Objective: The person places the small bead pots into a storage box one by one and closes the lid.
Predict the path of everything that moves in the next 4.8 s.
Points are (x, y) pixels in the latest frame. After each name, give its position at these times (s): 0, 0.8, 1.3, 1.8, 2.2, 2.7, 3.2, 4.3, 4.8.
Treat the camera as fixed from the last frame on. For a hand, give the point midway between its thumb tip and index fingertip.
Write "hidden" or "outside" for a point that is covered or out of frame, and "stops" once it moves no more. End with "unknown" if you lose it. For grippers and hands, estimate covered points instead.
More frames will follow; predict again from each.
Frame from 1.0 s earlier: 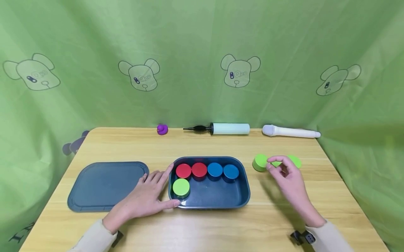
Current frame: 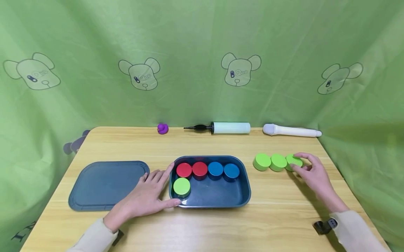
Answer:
green bead pot: (294, 162) (301, 161) (300, 159) (278, 163) (253, 170) (227, 176) (211, 182) (199, 186) (199, 186)
right hand: (301, 160) (307, 160) (307, 159) (289, 164) (262, 171) (238, 179) (221, 184) (214, 189) (215, 186)

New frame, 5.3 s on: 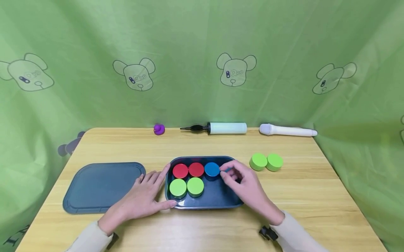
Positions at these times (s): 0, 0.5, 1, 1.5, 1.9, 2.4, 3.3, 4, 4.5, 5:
green bead pot: (274, 162) (274, 162) (274, 162) (274, 162) (275, 162) (278, 163) (262, 169) (239, 178) (223, 184) (219, 187)
right hand: (231, 171) (266, 158) (282, 159) (282, 161) (281, 162) (285, 162) (271, 171) (249, 180) (234, 187) (228, 190)

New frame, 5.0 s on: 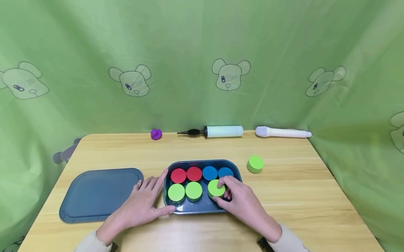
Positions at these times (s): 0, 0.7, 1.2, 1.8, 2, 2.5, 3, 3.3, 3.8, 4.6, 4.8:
green bead pot: (255, 165) (255, 165) (255, 165) (255, 165) (254, 165) (255, 164) (255, 166) (256, 168) (247, 175) (232, 188) (231, 192)
right hand: (226, 193) (223, 194) (223, 192) (256, 170) (264, 161) (261, 163) (263, 165) (264, 166) (256, 175) (241, 190) (239, 194)

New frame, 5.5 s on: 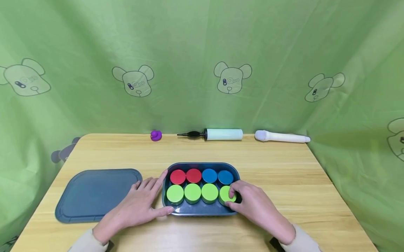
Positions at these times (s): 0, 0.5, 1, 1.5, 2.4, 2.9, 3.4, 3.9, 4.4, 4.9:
dark blue box lid: (98, 195) (98, 195) (98, 195) (98, 195) (98, 195) (99, 195) (99, 190) (99, 189) (100, 188) (104, 184)
left hand: (181, 187) (180, 188) (152, 184) (109, 186) (86, 191) (79, 190) (79, 190) (78, 185) (74, 183) (77, 180)
right hand: (238, 200) (238, 197) (241, 192) (242, 186) stops

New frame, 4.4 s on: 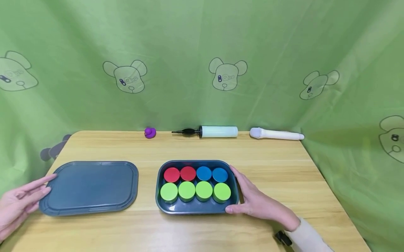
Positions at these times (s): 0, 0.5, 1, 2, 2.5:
dark blue box lid: (91, 187) (95, 184) (106, 175) (152, 165) (177, 163)
left hand: (64, 182) (67, 179) (77, 171) (126, 157) (150, 153)
right hand: (238, 184) (238, 183) (238, 177) (227, 160) (227, 155)

